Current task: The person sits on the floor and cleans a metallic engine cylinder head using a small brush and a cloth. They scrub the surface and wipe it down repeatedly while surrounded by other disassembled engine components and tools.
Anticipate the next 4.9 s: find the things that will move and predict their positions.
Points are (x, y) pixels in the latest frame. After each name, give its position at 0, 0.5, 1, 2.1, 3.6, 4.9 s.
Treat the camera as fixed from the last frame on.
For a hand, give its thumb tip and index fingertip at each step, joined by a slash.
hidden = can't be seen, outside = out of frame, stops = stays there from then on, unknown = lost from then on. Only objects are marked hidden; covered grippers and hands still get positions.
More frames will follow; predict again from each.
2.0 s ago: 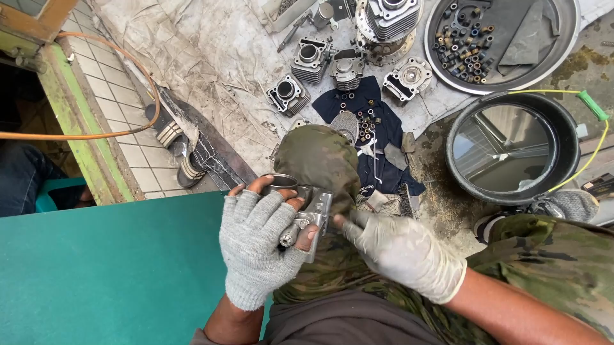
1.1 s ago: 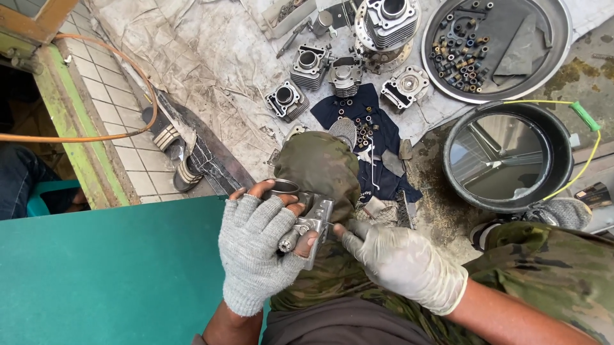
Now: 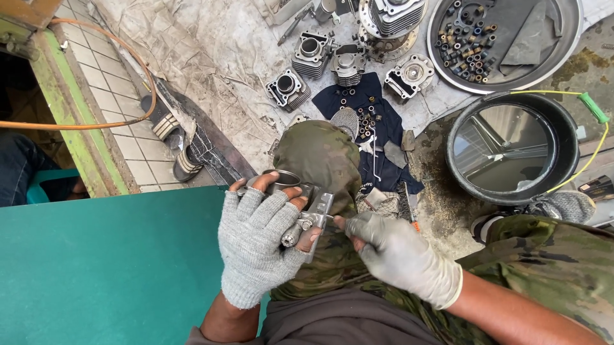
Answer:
right hand: (360, 239)/(338, 221) (369, 234)/(342, 213) (366, 234)/(342, 215) (356, 236)/(334, 225) (356, 238)/(334, 219) (365, 226)/(333, 210)

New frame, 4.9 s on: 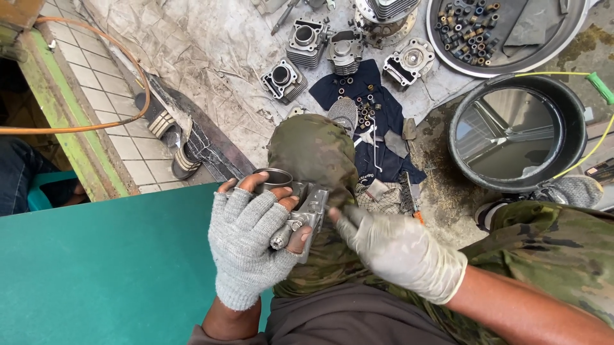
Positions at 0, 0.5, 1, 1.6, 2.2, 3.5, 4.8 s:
silver finned engine cylinder with protruding tensioner: (296, 210) (296, 209) (296, 210) (299, 210) (299, 209) (299, 208) (258, 211)
thin metal scraping tool: (328, 209) (330, 197) (329, 212) (332, 205) (329, 199) (329, 201) hidden
left hand: (306, 222)/(297, 203) (306, 220)/(297, 202) (309, 222)/(298, 203) (314, 226)/(302, 203) (311, 221)/(300, 204) (312, 222)/(301, 201) (256, 221)/(253, 201)
right hand: (366, 223)/(332, 208) (361, 216)/(337, 197) (367, 223)/(334, 208) (366, 224)/(338, 201) (361, 215)/(340, 199) (362, 219)/(333, 201) (397, 163)/(392, 150)

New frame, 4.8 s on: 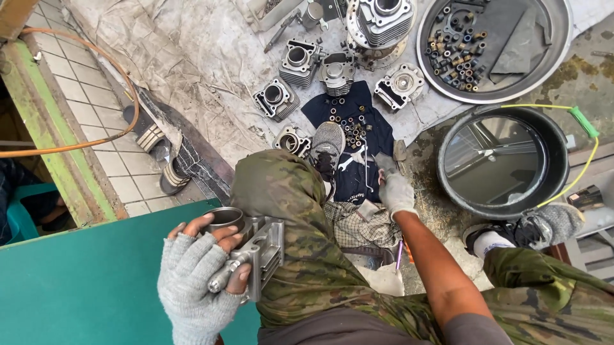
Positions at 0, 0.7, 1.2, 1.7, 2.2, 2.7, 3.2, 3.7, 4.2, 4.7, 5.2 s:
silver finned engine cylinder with protruding tensioner: (246, 249) (246, 241) (248, 254) (248, 252) (248, 253) (247, 255) (251, 251) (250, 255) (248, 255) (249, 254) (255, 260)
small square of sandpaper: hidden (353, 155) (291, 230) (297, 212) (292, 229) (294, 235) (297, 218) (299, 234) (298, 222) (297, 229) (296, 234)
left hand: (243, 261)/(240, 238) (261, 244)/(250, 229) (263, 257)/(250, 243) (267, 257)/(252, 244) (265, 256)/(249, 242) (264, 256)/(248, 243) (273, 253)/(253, 242) (269, 262)/(255, 247) (266, 259)/(252, 246) (269, 260)/(255, 244) (277, 263)/(259, 250)
right hand: (387, 183)/(382, 170) (357, 157)/(354, 149) (306, 240)/(279, 237) (299, 221)/(285, 211) (307, 240)/(285, 237) (311, 232)/(286, 229) (302, 219)/(281, 225) (308, 242)/(285, 241) (307, 240)/(285, 238) (309, 240)/(286, 235) (312, 254)/(288, 248)

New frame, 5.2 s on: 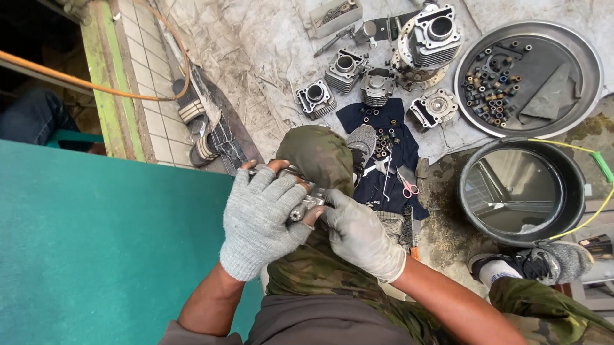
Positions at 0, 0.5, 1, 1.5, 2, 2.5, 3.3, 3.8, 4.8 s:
small square of sandpaper: (327, 203) (332, 207) (328, 200) (326, 201) (333, 191) (329, 198) (330, 203) (328, 206) (383, 175)
left hand: (320, 206)/(305, 193) (320, 213)/(308, 193) (316, 209)/(304, 189) (314, 208)/(304, 188) (316, 209)/(305, 190) (317, 210)/(306, 194) (316, 209)/(307, 196) (314, 211)/(304, 197) (306, 207)/(300, 191)
right hand: (338, 224)/(317, 214) (345, 207)/(332, 206) (338, 203)/(333, 202) (330, 202)/(325, 196) (339, 199)/(327, 191) (332, 207)/(326, 206) (330, 209)/(328, 208) (329, 210)/(326, 211) (371, 172)/(370, 169)

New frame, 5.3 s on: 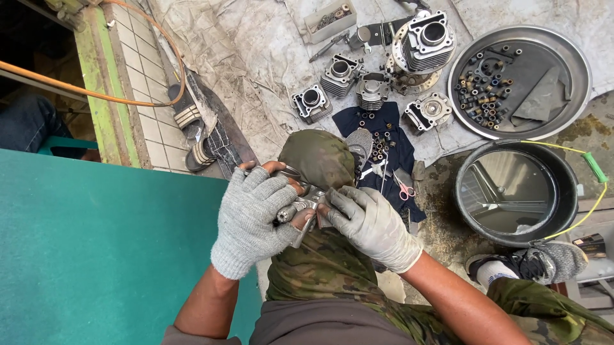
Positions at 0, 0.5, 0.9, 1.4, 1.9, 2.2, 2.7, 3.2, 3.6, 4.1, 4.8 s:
silver finned engine cylinder with protruding tensioner: (295, 202) (295, 202) (295, 203) (298, 203) (301, 203) (300, 204) (295, 209) (295, 210) (298, 208) (295, 210) (273, 206)
small square of sandpaper: (325, 211) (328, 212) (327, 201) (330, 199) (328, 213) (326, 212) (342, 208) (320, 223) (320, 230) (321, 241) (396, 206)
left hand: (315, 212)/(304, 196) (315, 213)/(303, 197) (316, 211)/(304, 198) (318, 214)/(306, 200) (320, 215)/(308, 201) (318, 215)/(306, 201) (309, 219)/(299, 201) (311, 219)/(300, 200) (316, 218)/(303, 199) (309, 218)/(298, 200) (272, 213)/(271, 197)
right hand: (329, 211)/(321, 207) (320, 234)/(321, 201) (336, 214)/(322, 197) (339, 207)/(329, 202) (326, 217)/(323, 212) (330, 215)/(319, 220) (343, 212)/(340, 205) (326, 225)/(308, 220) (322, 225)/(308, 221) (320, 229)/(306, 231) (397, 201)/(398, 198)

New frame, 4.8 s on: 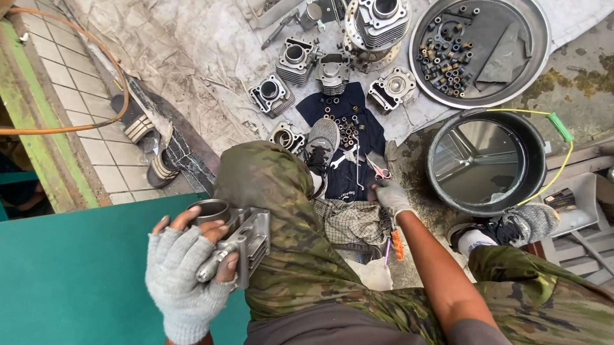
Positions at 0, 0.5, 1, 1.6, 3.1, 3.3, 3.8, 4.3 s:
silver finned engine cylinder with protruding tensioner: (230, 241) (227, 232) (219, 230) (210, 247) (228, 212) (230, 216) (241, 223) (248, 238)
small square of sandpaper: (373, 193) (359, 183) stops
larger torn grey sandpaper piece: (377, 160) (377, 160) (374, 160) (373, 156) (373, 160) (384, 164) (385, 167) (374, 178)
left hand: (230, 250)/(227, 231) (221, 250)/(217, 230) (210, 247)/(207, 228) (204, 271)/(197, 245) (226, 229)/(218, 206) (206, 213)/(212, 197) (249, 230)/(239, 211) (285, 238)/(256, 227)
right hand: (374, 187)/(374, 183) (351, 176)/(356, 181) (371, 172)/(378, 175) (371, 174)/(371, 163) (374, 165)/(380, 152) (378, 160)/(388, 163) (392, 172)/(392, 167) (376, 176)/(378, 172)

